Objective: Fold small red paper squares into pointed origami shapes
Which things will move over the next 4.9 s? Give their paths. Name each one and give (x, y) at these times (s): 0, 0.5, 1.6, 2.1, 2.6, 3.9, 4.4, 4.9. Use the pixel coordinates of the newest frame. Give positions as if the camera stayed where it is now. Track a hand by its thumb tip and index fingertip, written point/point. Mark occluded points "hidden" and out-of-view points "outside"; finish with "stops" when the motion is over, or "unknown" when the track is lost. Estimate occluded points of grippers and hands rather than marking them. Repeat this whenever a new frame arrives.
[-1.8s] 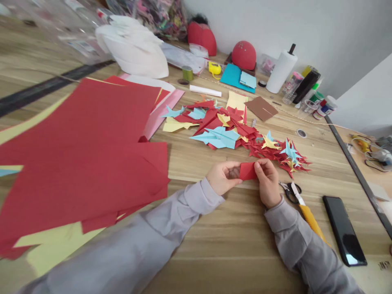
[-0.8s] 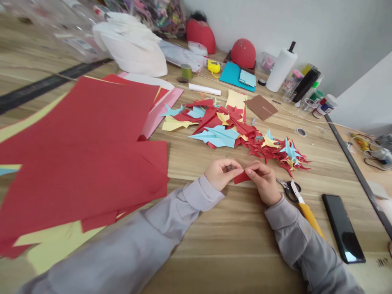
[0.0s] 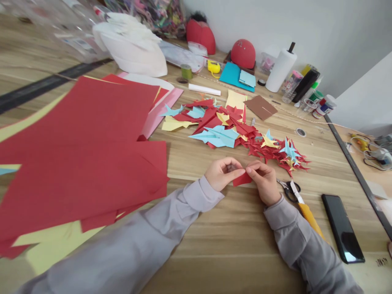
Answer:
small red paper square: (243, 178) (245, 174) (237, 169) (238, 172) (235, 173) (246, 165) (242, 167) (241, 167)
left hand: (246, 171)/(241, 171) (244, 167)/(237, 170) (244, 169)/(242, 164) (244, 167)/(244, 170) (240, 164)/(243, 167) (236, 161)/(241, 154) (241, 163)/(239, 151) (244, 169)/(249, 158)

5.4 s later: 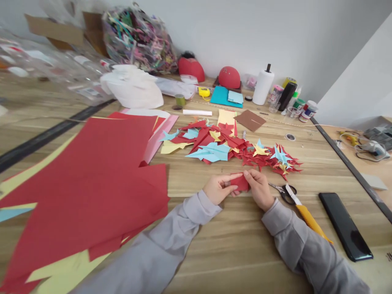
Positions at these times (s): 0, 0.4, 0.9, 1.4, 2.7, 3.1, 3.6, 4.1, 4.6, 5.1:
small red paper square: (239, 183) (239, 183) (239, 179) (239, 175) (235, 173) (234, 174) (235, 174) (236, 174) (238, 176) (239, 176)
left hand: (241, 188)/(243, 175) (241, 188)/(243, 174) (240, 186)/(241, 171) (236, 178)/(238, 170) (233, 174)/(234, 167) (234, 176)/(235, 168) (233, 178)/(235, 168) (235, 179)/(237, 168) (236, 183)/(239, 171) (237, 183)/(240, 171)
right hand: (244, 172)/(243, 183) (245, 172)/(243, 181) (245, 171)/(242, 176) (244, 172)/(244, 171) (243, 177)/(243, 168) (239, 182)/(236, 179) (237, 183)/(235, 178) (239, 180)/(239, 177) (242, 175)/(245, 176) (242, 174)/(245, 176)

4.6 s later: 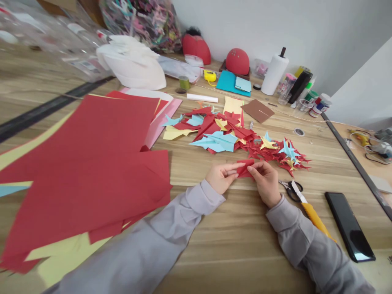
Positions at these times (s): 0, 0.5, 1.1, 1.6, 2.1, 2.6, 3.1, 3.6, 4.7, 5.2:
small red paper square: (244, 168) (245, 168) (244, 169) (249, 166) (245, 169) (243, 168) (244, 171) (247, 172) (252, 166) (246, 171)
left hand: (242, 176)/(246, 163) (243, 176)/(246, 163) (245, 177)/(245, 163) (242, 180)/(245, 162) (252, 174)/(249, 173) (250, 173)/(246, 173) (251, 176)/(247, 177) (251, 178)/(249, 180) (245, 175)/(242, 174) (252, 178)/(247, 180)
right hand: (249, 167)/(251, 169) (249, 167)/(251, 169) (248, 167)/(253, 168) (253, 164)/(260, 162) (250, 167)/(256, 163) (249, 167)/(250, 173) (248, 170)/(251, 177) (250, 168)/(250, 178) (255, 163)/(254, 171) (243, 172)/(245, 176)

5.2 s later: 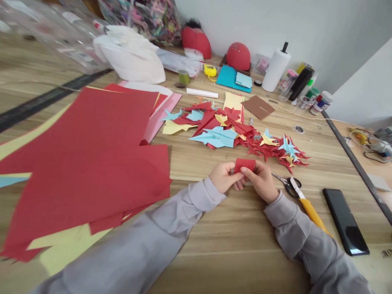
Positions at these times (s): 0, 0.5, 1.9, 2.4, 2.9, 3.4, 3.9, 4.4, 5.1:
left hand: (251, 173)/(246, 175) (251, 175)/(248, 177) (244, 164)/(239, 171) (239, 157)/(233, 166) (242, 163)/(238, 159) (241, 161)/(238, 157) (241, 162)/(239, 157) (242, 159)/(239, 160) (244, 162)/(242, 157)
right hand: (243, 167)/(245, 171) (246, 166)/(245, 176) (250, 162)/(249, 176) (244, 169)/(244, 180) (245, 167)/(247, 155) (247, 168)/(249, 151) (247, 169)/(242, 160) (245, 174)/(239, 166) (241, 169)/(245, 171)

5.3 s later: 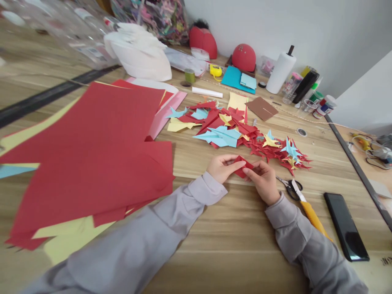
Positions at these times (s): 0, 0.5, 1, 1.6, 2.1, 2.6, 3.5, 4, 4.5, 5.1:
left hand: (247, 163)/(245, 159) (247, 164)/(247, 165) (246, 162)/(245, 164) (244, 160)/(242, 167) (247, 165)/(243, 166) (246, 162)/(243, 164) (247, 168)/(245, 157) (240, 161)/(243, 157) (248, 169)/(245, 157) (246, 167)/(243, 159)
right hand: (244, 169)/(249, 170) (242, 170)/(246, 168) (242, 170)/(245, 169) (240, 173)/(244, 173) (240, 173)/(243, 173) (243, 171)/(243, 177) (242, 171)/(246, 180) (242, 174)/(246, 182) (242, 173)/(244, 181) (243, 173)/(244, 173)

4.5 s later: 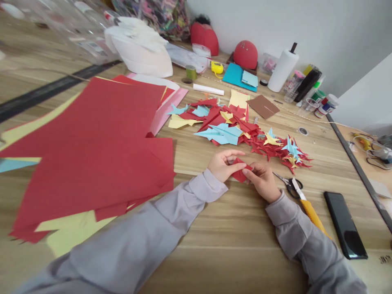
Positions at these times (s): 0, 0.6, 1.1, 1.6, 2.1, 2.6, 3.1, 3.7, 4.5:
small red paper square: (241, 171) (240, 170) (241, 166) (245, 172) (247, 170) (249, 168) (249, 168) (252, 167) (252, 164)
right hand: (243, 170)/(245, 178) (244, 170)/(244, 170) (245, 167)/(248, 172) (248, 164)/(248, 170) (250, 163)/(251, 168) (255, 160)/(256, 165) (255, 160)/(254, 164) (261, 156)/(256, 164) (247, 164)/(250, 168)

